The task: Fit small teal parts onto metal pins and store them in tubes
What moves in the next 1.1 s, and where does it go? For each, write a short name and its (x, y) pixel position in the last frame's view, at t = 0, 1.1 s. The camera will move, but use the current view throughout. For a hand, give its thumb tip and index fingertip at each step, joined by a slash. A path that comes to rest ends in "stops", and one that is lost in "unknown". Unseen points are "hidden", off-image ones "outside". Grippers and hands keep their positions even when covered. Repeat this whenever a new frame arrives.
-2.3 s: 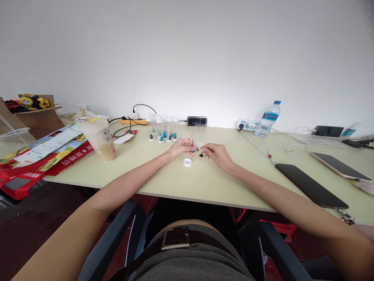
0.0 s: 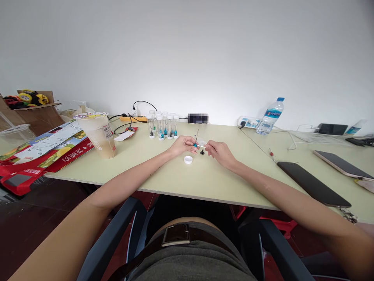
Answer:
teal part with metal pin: (195, 144) (189, 152)
left hand: (199, 149)/(198, 146) (192, 153)/(194, 148)

